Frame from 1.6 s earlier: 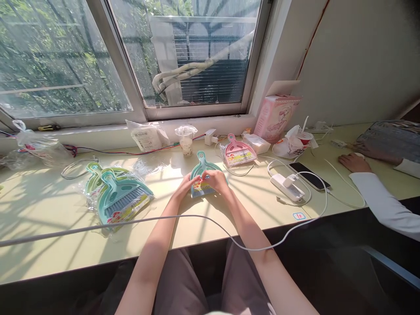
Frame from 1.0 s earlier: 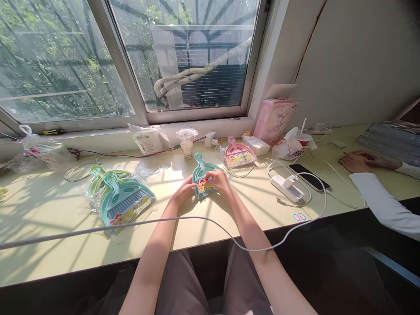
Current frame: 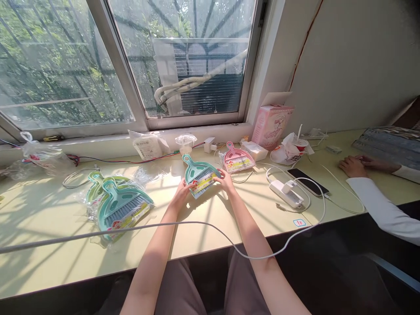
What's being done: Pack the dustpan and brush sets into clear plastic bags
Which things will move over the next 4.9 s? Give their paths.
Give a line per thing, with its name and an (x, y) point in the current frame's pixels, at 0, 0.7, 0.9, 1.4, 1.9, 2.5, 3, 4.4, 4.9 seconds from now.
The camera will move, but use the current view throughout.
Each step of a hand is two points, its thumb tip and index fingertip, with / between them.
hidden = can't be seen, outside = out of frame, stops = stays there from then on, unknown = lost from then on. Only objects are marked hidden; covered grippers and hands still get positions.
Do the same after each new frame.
teal dustpan and brush set: (200, 175) (197, 174) (201, 174) (203, 180) (201, 186) (199, 186) (197, 179) (189, 180) (184, 186)
yellow printed label card: (204, 183) (203, 181) (206, 179) (208, 183) (207, 187) (205, 187) (203, 183) (197, 187) (191, 193)
clear plastic bag: (151, 175) (151, 175) (151, 175) (160, 179) (162, 181) (170, 172) (172, 168) (178, 187) (182, 186)
left hand: (197, 183)/(193, 176) (197, 184)/(192, 175) (184, 175)/(179, 171) (179, 185)/(175, 181) (177, 185)/(178, 186) (179, 178)/(184, 178) (181, 177)/(185, 179) (183, 171)/(193, 171) unknown
right hand: (210, 175)/(214, 169) (203, 176)/(204, 177) (206, 176)/(210, 175) (208, 179)/(213, 176) (206, 183)/(210, 182) (206, 183)/(210, 180) (203, 180)/(208, 177) (197, 183)/(200, 179) (193, 189)/(194, 182)

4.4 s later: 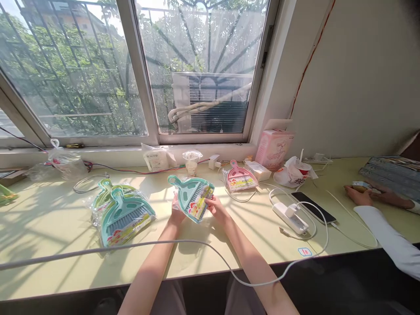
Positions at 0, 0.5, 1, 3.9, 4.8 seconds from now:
teal dustpan and brush set: (193, 195) (187, 200) (192, 193) (200, 194) (204, 187)
yellow printed label card: (199, 202) (193, 208) (198, 201) (203, 201) (206, 196)
clear plastic bag: (184, 199) (187, 199) (191, 199) (202, 198) (206, 192)
right hand: (200, 199)/(204, 195) (196, 204)/(198, 197) (200, 198)/(202, 195) (211, 196)/(215, 190) (215, 195)/(217, 183)

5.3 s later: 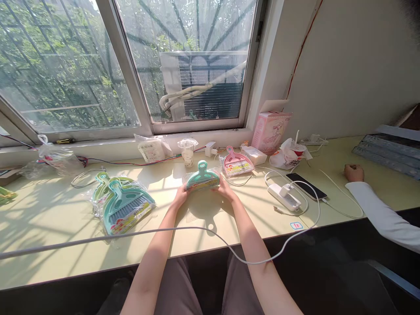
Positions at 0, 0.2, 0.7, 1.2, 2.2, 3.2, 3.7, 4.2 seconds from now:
teal dustpan and brush set: (202, 179) (202, 178) (199, 176) (195, 176) (197, 178) (126, 202) (124, 196) (135, 192)
yellow printed label card: (203, 185) (203, 185) (200, 182) (198, 183) (200, 184) (137, 208) (131, 203) (145, 199)
clear plastic bag: (202, 180) (202, 180) (199, 178) (195, 178) (197, 179) (127, 204) (124, 197) (135, 193)
left hand: (197, 186)/(194, 184) (196, 187)/(195, 184) (195, 186)/(193, 184) (194, 185)/(191, 183) (194, 185)/(192, 185) (124, 215)/(118, 217) (119, 211)/(107, 212) (138, 195)/(120, 186)
right hand: (209, 186)/(208, 175) (213, 185)/(209, 178) (213, 186)/(209, 175) (211, 184)/(211, 182) (211, 179)/(213, 178) (204, 184)/(203, 186) (202, 185)/(201, 186) (227, 177)/(229, 166)

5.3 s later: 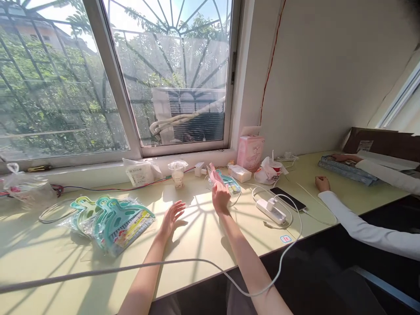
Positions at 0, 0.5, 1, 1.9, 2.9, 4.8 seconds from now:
pink dustpan and brush set: (216, 179) (177, 201) (180, 203) (186, 200) (196, 207) (193, 216)
yellow printed label card: hidden (182, 205) (186, 209) (191, 207) (248, 196) (248, 196)
left hand: (176, 202)/(179, 202) (168, 205)/(171, 201) (169, 209)/(174, 205) unknown
right hand: (214, 187)/(210, 185) (184, 209)/(182, 208) (189, 201)/(193, 203) (195, 202)/(198, 201) (191, 201)/(195, 202) (198, 205)/(202, 207)

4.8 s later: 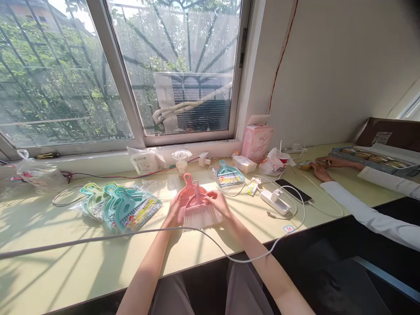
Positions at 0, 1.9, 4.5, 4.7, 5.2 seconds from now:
pink dustpan and brush set: (196, 205) (196, 203) (199, 193) (201, 193) (203, 192)
yellow printed label card: (253, 187) (253, 187) (203, 198) (204, 196) (208, 196)
left hand: (187, 194)/(187, 190) (192, 197)/(193, 192) (186, 191)/(184, 186) (186, 201)/(184, 198) (179, 202)/(182, 196)
right hand: (201, 195)/(206, 196) (212, 179)/(211, 177) (203, 194)/(205, 192) (206, 194)/(207, 191) (210, 195)/(211, 189)

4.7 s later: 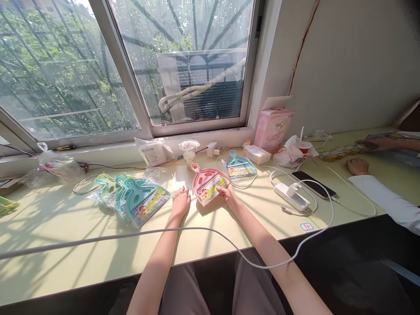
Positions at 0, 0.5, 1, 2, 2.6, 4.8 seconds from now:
pink dustpan and brush set: (209, 185) (212, 184) (208, 197) (203, 197) (200, 192) (196, 188)
yellow printed label card: (213, 189) (217, 189) (214, 199) (210, 201) (206, 197) (201, 193)
clear plastic bag: (180, 179) (183, 183) (178, 184) (186, 178) (190, 181) (192, 193)
left hand: (194, 193)/(192, 190) (187, 194)/(190, 187) (180, 194)/(185, 196) (185, 189)/(190, 187) (191, 181)/(195, 178) unknown
right hand: (214, 187)/(216, 183) (219, 187)/(220, 181) (215, 196)/(215, 189) (209, 197)/(210, 191) (207, 193)/(210, 189) (201, 191)/(205, 189)

